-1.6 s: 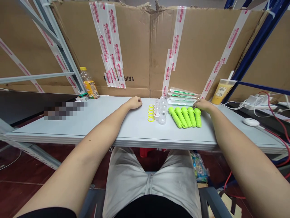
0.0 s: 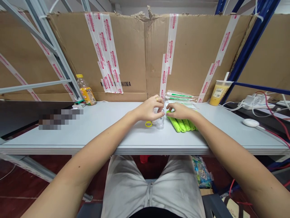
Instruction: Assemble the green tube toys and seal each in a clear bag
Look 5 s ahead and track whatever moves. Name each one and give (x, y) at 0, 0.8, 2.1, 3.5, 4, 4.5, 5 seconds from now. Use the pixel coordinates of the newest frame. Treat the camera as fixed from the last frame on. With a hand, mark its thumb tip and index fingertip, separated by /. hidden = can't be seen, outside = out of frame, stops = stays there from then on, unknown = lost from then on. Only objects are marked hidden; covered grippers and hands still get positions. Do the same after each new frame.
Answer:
green tube handle: (174, 123) (172, 114) (174, 111) (173, 107) (172, 110) (174, 107) (174, 105)
yellow plastic ring: (149, 125) (149, 125) (165, 102) (165, 94) (164, 100) (166, 97) (166, 93)
left hand: (163, 114)/(159, 116) (148, 119)/(146, 120) (165, 103)/(162, 103) (164, 99)/(163, 100) (165, 98)/(165, 100) (167, 93)/(167, 98) (162, 98)/(165, 98)
right hand: (167, 114)/(166, 110) (168, 104)/(170, 97) (169, 107)/(160, 99) (165, 95)/(166, 95) (164, 100)/(164, 98) (174, 96)/(164, 95) (168, 93)/(168, 95)

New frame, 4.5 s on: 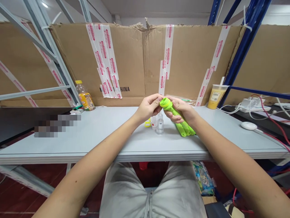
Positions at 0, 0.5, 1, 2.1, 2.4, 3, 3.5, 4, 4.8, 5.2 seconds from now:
left hand: (165, 98)/(166, 103) (161, 103)/(163, 103) (162, 105)/(167, 106) (161, 129)/(161, 125) (164, 124)/(165, 120) (164, 106)/(166, 102) (166, 107)/(166, 103) (164, 107)/(164, 105) stops
right hand: (172, 101)/(163, 100) (167, 98)/(166, 100) (165, 107)/(165, 103) (168, 100)/(170, 100) (168, 101)/(170, 100) (170, 96)/(167, 102) (170, 99)/(167, 105) (167, 106)/(167, 108) (168, 104)/(167, 102) (165, 103)/(165, 102)

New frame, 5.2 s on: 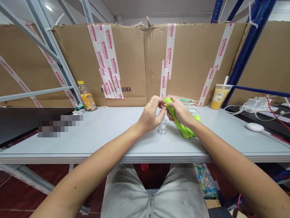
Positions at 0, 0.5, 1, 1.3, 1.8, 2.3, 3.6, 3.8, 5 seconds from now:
green tube handle: (174, 114) (178, 104) (173, 109) (172, 111) (172, 107) (174, 103) (179, 108) (179, 109) (175, 110)
yellow plastic ring: (168, 101) (174, 99) (167, 105) (168, 107) (168, 105) (172, 100) (175, 99) (175, 100) (170, 106)
small white light insert: hidden (156, 126) (156, 126) (156, 126) (156, 126) (156, 126) (156, 125) (156, 119) (163, 102)
left hand: (165, 109)/(166, 107) (154, 105)/(155, 102) (168, 105)/(167, 102) (168, 104)/(164, 106) (166, 107)/(167, 102) (163, 106)/(164, 100) (155, 123)/(155, 123) (154, 119)/(154, 117) (162, 104)/(160, 101)
right hand: (167, 103)/(167, 102) (172, 102)/(176, 102) (163, 110)/(166, 107) (166, 107)/(168, 110) (165, 110)/(163, 106) (170, 101)/(171, 107) (171, 100)/(173, 104) (170, 101)/(172, 105) (165, 112)/(166, 109)

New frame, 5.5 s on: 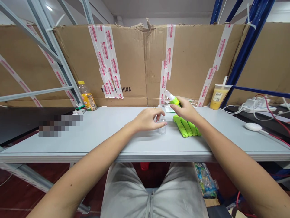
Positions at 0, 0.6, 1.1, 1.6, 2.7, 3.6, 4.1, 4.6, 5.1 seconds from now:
green tube handle: (179, 105) (177, 107) (174, 111) (175, 111) (174, 112) (172, 112) stops
yellow plastic ring: (175, 101) (173, 104) (169, 108) (169, 108) (169, 109) (166, 110) stops
small white light insert: (169, 95) (166, 101) (162, 105) (162, 106) (161, 107) stops
clear plastic cap: (162, 126) (150, 99) (157, 104) (158, 105) (157, 106) (155, 106) stops
left hand: (165, 124)/(164, 119) (146, 93)/(140, 97) (156, 101)/(151, 101) (159, 107)/(159, 100) (160, 107)/(155, 110) (160, 104)/(156, 108) (162, 108)/(158, 108) (162, 109)/(155, 109) (162, 104)/(156, 108)
right hand: (171, 105)/(171, 105) (169, 109)/(173, 109) (164, 114)/(163, 109) (164, 114)/(163, 106) (164, 116)/(162, 107) (162, 117)/(158, 107) (162, 115)/(158, 111) (162, 116)/(163, 115) (161, 116)/(161, 108)

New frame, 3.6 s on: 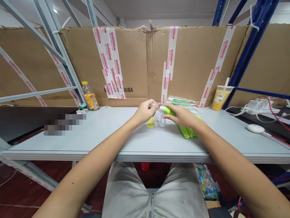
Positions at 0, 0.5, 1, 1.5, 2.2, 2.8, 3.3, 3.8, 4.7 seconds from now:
green tube handle: (173, 113) (174, 114) (173, 114) (172, 113) (178, 120) (174, 115) (174, 114) (175, 116) (157, 93)
yellow plastic ring: (168, 111) (168, 112) (169, 112) (167, 110) (170, 115) (168, 112) (168, 112) (166, 114) (146, 94)
small white light insert: (161, 108) (162, 109) (162, 109) (161, 108) (163, 111) (162, 110) (162, 110) (160, 111) (140, 95)
clear plastic cap: (157, 107) (156, 107) (157, 108) (156, 107) (159, 110) (157, 108) (157, 108) (156, 109) (137, 96)
left hand: (162, 105)/(158, 108) (164, 108)/(160, 108) (164, 109)/(157, 109) (164, 105)/(158, 108) (167, 113)/(163, 111) (166, 107)/(158, 109) (166, 108)/(159, 109) (162, 102)/(153, 110) (136, 88)/(134, 96)
right hand: (163, 117)/(160, 107) (164, 116)/(160, 112) (163, 117)/(164, 115) (163, 117)/(163, 109) (171, 111)/(168, 122) (162, 120)/(163, 114) (163, 118)/(164, 115) (160, 120)/(159, 116) (175, 102)/(174, 98)

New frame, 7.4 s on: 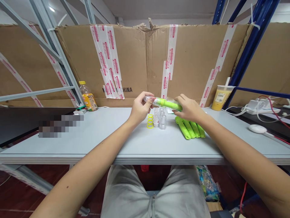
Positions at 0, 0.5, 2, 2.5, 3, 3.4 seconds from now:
green tube handle: (171, 105) (171, 105) (173, 109) (175, 108) stops
yellow plastic ring: (162, 102) (165, 103) (171, 109) (173, 107) hidden hidden
small white light insert: (155, 101) (158, 102) (164, 106) (166, 105) stops
clear plastic cap: (151, 100) (153, 100) (160, 104) (162, 104) (164, 104) (165, 105)
left hand: (155, 97)/(154, 97) (158, 99)/(154, 98) (165, 106)/(159, 98) (164, 108)/(161, 102) (163, 107)/(163, 100) (163, 107)/(161, 104)

